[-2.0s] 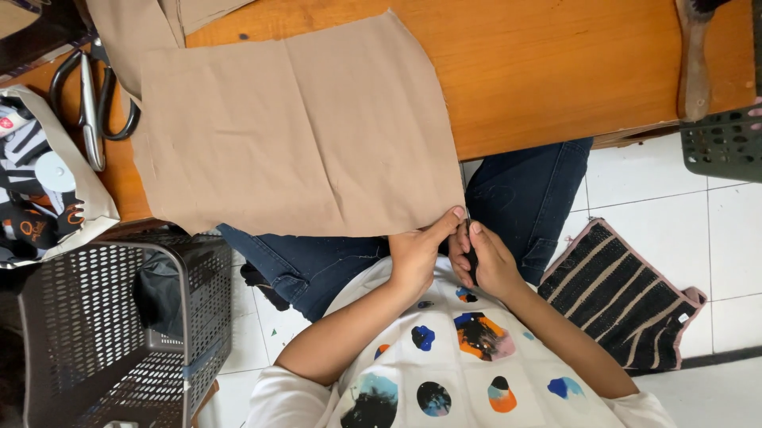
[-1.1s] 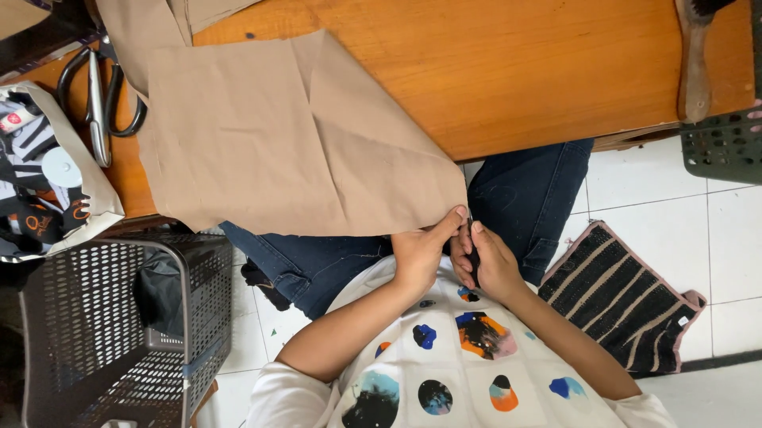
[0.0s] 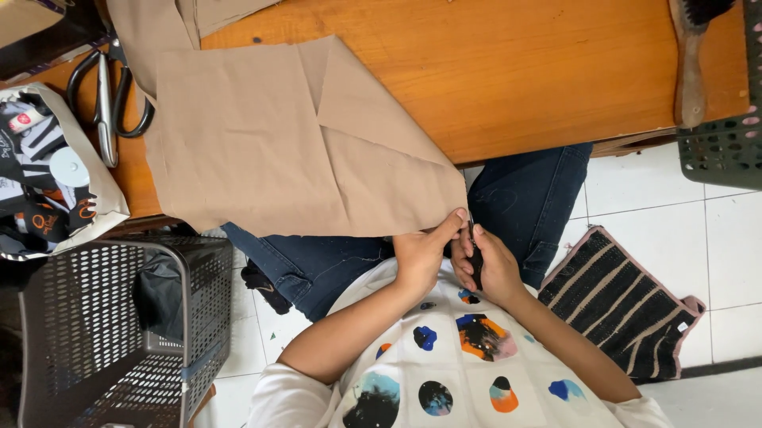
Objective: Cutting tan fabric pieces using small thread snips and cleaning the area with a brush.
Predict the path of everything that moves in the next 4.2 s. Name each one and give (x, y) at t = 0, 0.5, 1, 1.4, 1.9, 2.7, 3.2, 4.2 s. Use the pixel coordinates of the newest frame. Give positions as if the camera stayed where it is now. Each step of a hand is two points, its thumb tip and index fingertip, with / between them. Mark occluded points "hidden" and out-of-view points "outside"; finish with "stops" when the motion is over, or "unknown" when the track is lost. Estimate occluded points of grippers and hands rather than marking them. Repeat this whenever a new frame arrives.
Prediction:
small black thread snips: (475, 250) (478, 240) (698, 18) (676, 8) (384, 153) (454, 64) (480, 255) (475, 253)
wooden brush with black bristles: (693, 34) (693, 34) outside outside (343, 140) (430, 54) (439, 51) (439, 51)
right hand: (478, 224)/(467, 253) (486, 221)/(470, 247) (668, 12)/outside (661, 23)/(683, 31) (356, 173)/(384, 166) (444, 78)/(465, 62) (486, 236)/(459, 249) (481, 228)/(466, 256)

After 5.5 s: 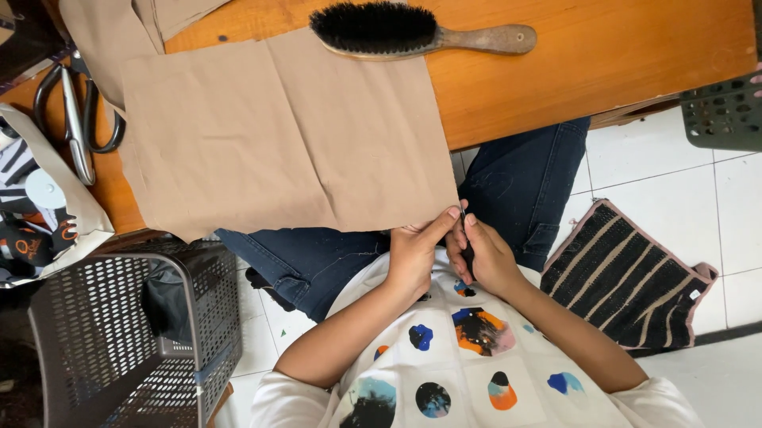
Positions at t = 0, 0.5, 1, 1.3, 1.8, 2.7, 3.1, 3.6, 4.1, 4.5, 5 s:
left hand: (462, 209)/(459, 202) (461, 210)/(461, 209) (458, 207)/(457, 202) (451, 208)/(449, 203) (451, 206)/(449, 223) (457, 212)/(457, 233) (456, 211)/(456, 230) (457, 211)/(458, 225) (455, 208)/(458, 228) stops
right hand: (470, 214)/(460, 246) (471, 210)/(460, 244) (470, 212)/(457, 244) (476, 218)/(452, 230) stops

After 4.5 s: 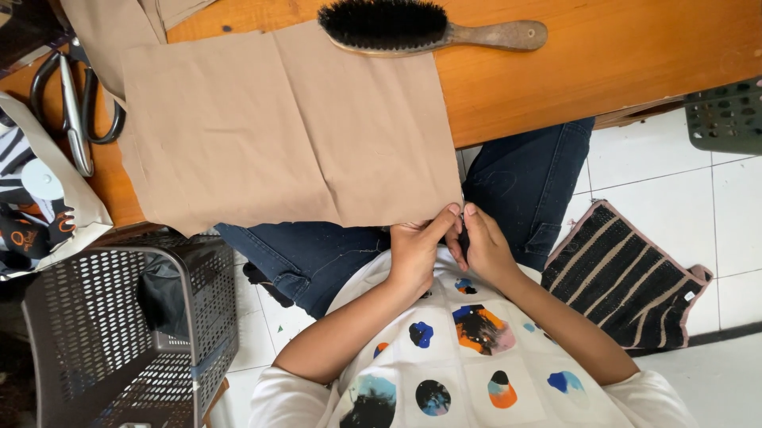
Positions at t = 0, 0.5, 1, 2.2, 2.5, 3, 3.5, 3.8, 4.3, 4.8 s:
left hand: (464, 208)/(464, 227) (461, 208)/(462, 230) (461, 208)/(460, 230) (455, 211)/(452, 218) (455, 212)/(454, 219) (456, 210)/(454, 216) (454, 209)/(454, 218) (454, 210)/(452, 214) (453, 207)/(456, 220) (455, 208)/(455, 211)

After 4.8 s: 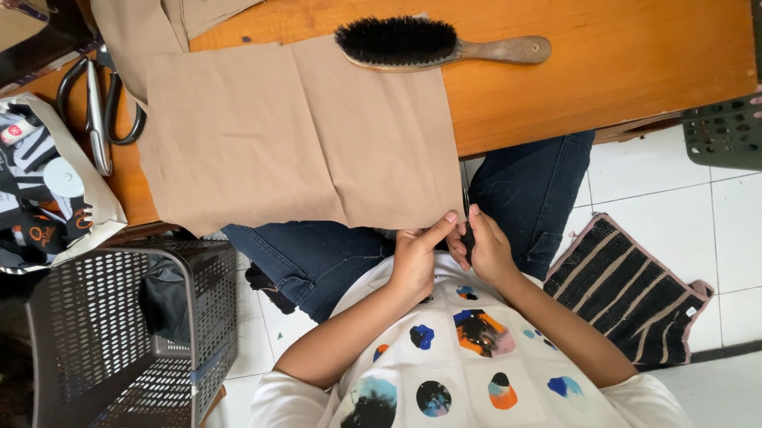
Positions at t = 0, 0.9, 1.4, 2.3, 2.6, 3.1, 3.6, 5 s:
right hand: (475, 205)/(461, 232) (472, 208)/(457, 236) (473, 210)/(457, 237) (471, 207)/(458, 236) (471, 208)/(457, 237) (472, 208)/(456, 238) (473, 203)/(457, 230) (471, 197)/(441, 216)

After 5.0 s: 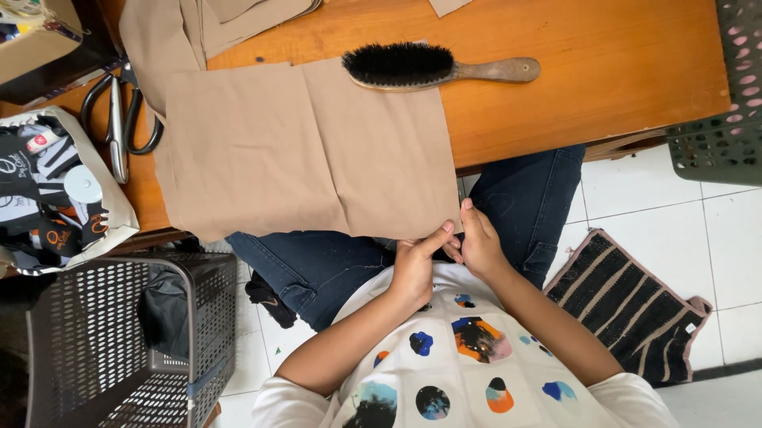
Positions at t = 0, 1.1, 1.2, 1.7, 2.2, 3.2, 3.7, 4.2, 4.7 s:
small black thread snips: (462, 231) (461, 227) (461, 227) (461, 222) (460, 220) (459, 216) (462, 213) (462, 210) (472, 195)
right hand: (469, 206)/(440, 224) (467, 201)/(441, 226) (467, 201)/(441, 226) (466, 197)/(442, 223) (467, 194)/(443, 220) (468, 191)/(445, 220) (473, 191)/(450, 220) (467, 194)/(441, 222) (460, 191)/(451, 199)

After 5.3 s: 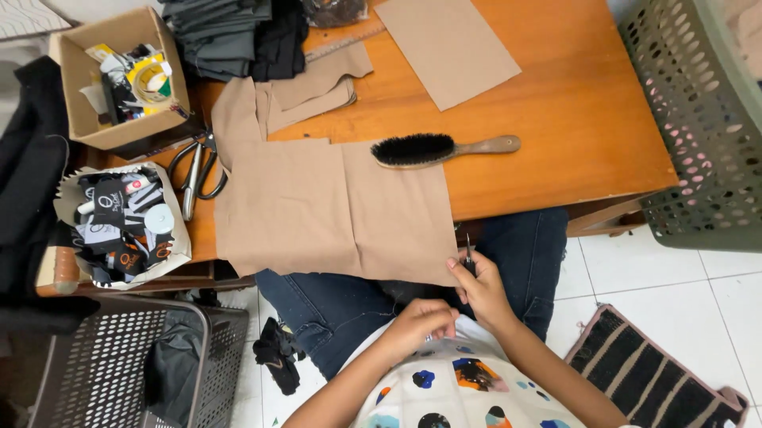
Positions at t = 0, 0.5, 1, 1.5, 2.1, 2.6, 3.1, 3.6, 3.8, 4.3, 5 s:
small black thread snips: (469, 262) (469, 264) (470, 267) (473, 276) (472, 287) (471, 241) (472, 233) (478, 234) (483, 253) (454, 278) (453, 270)
wooden brush with black bristles: (441, 149) (447, 148) (369, 170) (356, 190) stops
left hand: (454, 316)/(454, 334) (431, 172)/(426, 127) (360, 192)/(349, 162) (417, 264)/(407, 267) (429, 267)/(422, 251) (420, 266)/(415, 259) (418, 266)/(419, 256) (415, 269)/(415, 257) (416, 270)/(418, 256) (440, 282)/(429, 267) (455, 258)/(433, 265)
right hand: (449, 260)/(456, 267) (451, 265)/(453, 269) (453, 265)/(455, 270) (456, 275)/(458, 274) (459, 288)/(456, 293) (449, 238)/(450, 235) (450, 232)/(452, 230) (459, 228)/(459, 228) (491, 238)/(468, 244) (470, 264)/(444, 274) (461, 251)/(437, 264)

